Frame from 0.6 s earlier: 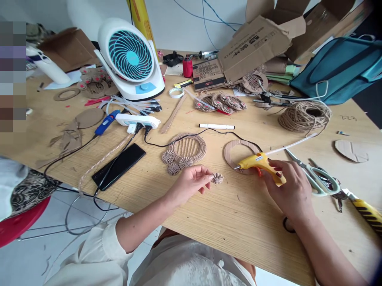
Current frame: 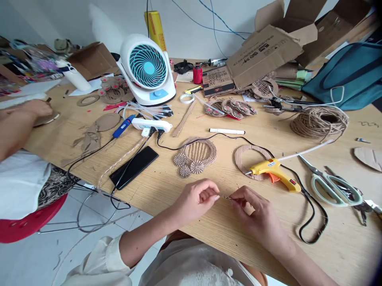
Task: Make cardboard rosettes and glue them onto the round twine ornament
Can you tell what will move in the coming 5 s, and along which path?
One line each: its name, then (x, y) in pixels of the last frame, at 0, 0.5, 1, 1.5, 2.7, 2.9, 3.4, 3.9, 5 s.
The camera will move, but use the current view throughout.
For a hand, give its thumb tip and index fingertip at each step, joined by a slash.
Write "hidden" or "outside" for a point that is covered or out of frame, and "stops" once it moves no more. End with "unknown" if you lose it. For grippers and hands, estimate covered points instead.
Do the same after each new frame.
yellow hot glue gun: (272, 168) (272, 168) (271, 168) (266, 170) (286, 167) (283, 168) (268, 168) (266, 169) (262, 169)
large cardboard rosette: (197, 167) (201, 166) (230, 182) (229, 182) (230, 179) (230, 180) (229, 175) (230, 175) (229, 179)
left hand: (215, 193)/(215, 192) (202, 171)/(204, 161) (229, 189)/(235, 176) (228, 191)/(232, 177) (226, 187)/(232, 170) (224, 188)/(236, 167) (224, 183)/(236, 162) (225, 183)/(236, 161) (226, 188)/(231, 164)
right hand: (234, 201)/(232, 204) (246, 196)/(243, 186) (269, 178)/(280, 172) (265, 187)/(274, 171) (280, 180)/(294, 171) (276, 181)/(293, 172) (267, 181)/(277, 172) (264, 181)/(273, 170) (264, 184)/(272, 167)

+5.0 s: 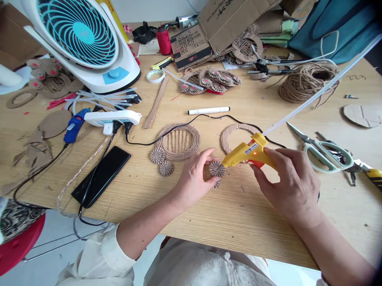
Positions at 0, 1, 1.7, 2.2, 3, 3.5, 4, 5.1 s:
yellow hot glue gun: (252, 152) (249, 156) (249, 157) (249, 152) (263, 143) (257, 147) stops
small cardboard rosette: (217, 184) (217, 184) (217, 184) (217, 184) (217, 184) (217, 184) (226, 173) (215, 175)
large cardboard rosette: (217, 168) (217, 170) (217, 170) (217, 171) (212, 162) (193, 153) (206, 165) (214, 176)
left hand: (215, 177)/(217, 151) (215, 177)/(217, 150) (215, 178)/(217, 151) (215, 178)/(217, 151) (211, 170)/(207, 142) (199, 165)/(180, 138) (206, 175)/(210, 154) (211, 183)/(227, 162)
right hand: (255, 167)/(264, 147) (260, 171)/(264, 152) (260, 171)/(263, 151) (259, 168)/(263, 150) (262, 157)/(273, 142) (231, 177)/(230, 168) (231, 177)/(232, 174) (221, 177)/(228, 172)

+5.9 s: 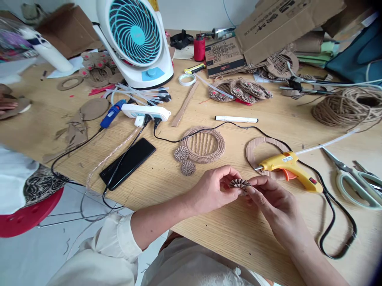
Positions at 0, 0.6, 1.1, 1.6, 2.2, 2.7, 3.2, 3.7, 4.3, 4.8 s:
small cardboard rosette: (239, 183) (239, 177) (232, 170) (236, 182) (243, 179) (241, 180) (240, 182) (243, 184) (239, 191) (236, 194)
large cardboard rosette: (239, 185) (239, 179) (233, 174) (235, 184) (243, 181) (240, 182) (240, 184) (243, 185) (239, 194) (236, 196)
left hand: (242, 192)/(241, 186) (247, 187)/(242, 183) (241, 179)/(235, 177) (243, 190)/(238, 193) (248, 186)/(244, 186) (246, 191)/(243, 189) (246, 193)/(243, 190) (247, 182)/(245, 188) (246, 204)/(238, 200) (206, 171)/(209, 163)
right hand: (248, 188)/(247, 186) (250, 186)/(245, 185) (275, 189)/(268, 196) (245, 194)/(242, 190) (247, 190)/(247, 186) (249, 189)/(248, 189) (248, 187)/(247, 191) (252, 186)/(249, 189) (263, 187)/(257, 185) (305, 185)/(306, 179)

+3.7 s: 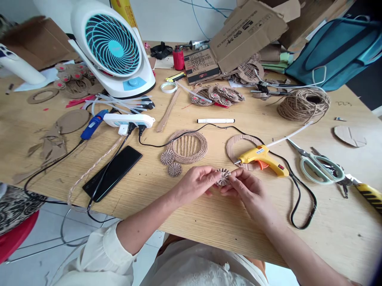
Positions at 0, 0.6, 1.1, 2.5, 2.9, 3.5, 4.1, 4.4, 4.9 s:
yellow hot glue gun: (260, 156) (260, 156) (258, 155) hidden (310, 145) (276, 151) (278, 151) (279, 150) (282, 150)
small cardboard rosette: (223, 176) (221, 184) (220, 188) stops
large cardboard rosette: (223, 178) (221, 186) (220, 190) stops
medium cardboard rosette: (174, 169) (174, 169) (174, 169) (179, 174) (181, 172) (183, 168) (202, 171) stops
medium cardboard rosette: (168, 157) (168, 157) (168, 157) (168, 157) (168, 157) (168, 157) (168, 157) (168, 157) (177, 179)
round twine ornament: (187, 146) (187, 146) (187, 146) (202, 157) (215, 160) stops
left hand: (225, 174)/(226, 180) (227, 194)/(221, 192) (191, 170)/(192, 162) (188, 177)/(184, 151) (204, 180)/(196, 147) (185, 175)/(183, 158) (203, 180)/(205, 156) (203, 179)/(205, 156) (188, 185)/(186, 158)
right hand: (230, 177)/(229, 181) (239, 177)/(236, 176) (274, 171)/(275, 167) unknown

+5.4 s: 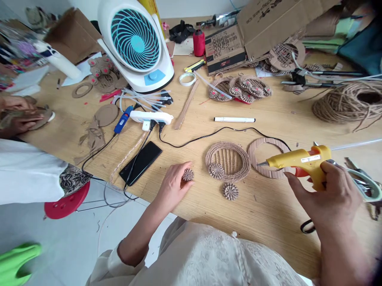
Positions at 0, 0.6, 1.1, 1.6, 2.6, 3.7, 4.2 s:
yellow hot glue gun: (307, 160) (301, 159) (300, 162) (308, 162) (346, 164) (282, 167) (284, 166)
small cardboard rosette: (230, 191) (230, 191) (234, 194) (234, 179) (232, 178) (232, 178) (228, 178)
large cardboard rosette: (230, 192) (230, 192) (234, 196) (234, 180) (232, 180) (232, 180) (227, 180)
medium cardboard rosette: (188, 175) (209, 154) (210, 156) (210, 156) hidden (210, 158) (210, 157)
left hand: (190, 181)/(193, 165) (214, 160)/(216, 142) (231, 203)/(242, 190) (235, 186)/(241, 171) (226, 184)/(224, 156) (207, 166)/(211, 153) (205, 162)/(212, 152)
right hand: (283, 172)/(312, 164) (282, 173)/(307, 164) (281, 175)/(307, 165) (286, 175)/(314, 166) (315, 177)/(353, 167) (281, 180)/(295, 165) (220, 180)/(222, 165)

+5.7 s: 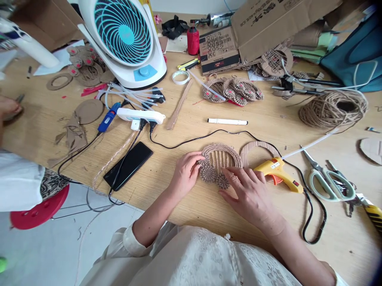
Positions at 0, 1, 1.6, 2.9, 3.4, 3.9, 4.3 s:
small cardboard rosette: (223, 181) hidden hidden hidden (217, 176) stops
large cardboard rosette: (223, 183) hidden hidden hidden (217, 177) stops
medium cardboard rosette: (204, 162) hidden hidden (199, 155) stops
left hand: (198, 164)/(206, 160) (234, 190)/(235, 171) (232, 176)/(233, 170) (228, 178)/(236, 181) (197, 176)/(201, 178) (197, 174)/(202, 176) (194, 178)/(197, 185)
right hand: (222, 187)/(223, 170) (277, 189)/(286, 179) (297, 189)/(302, 179) (358, 135)/(342, 138) outside/(372, 109) (300, 106)/(299, 106) (303, 99)/(296, 99)

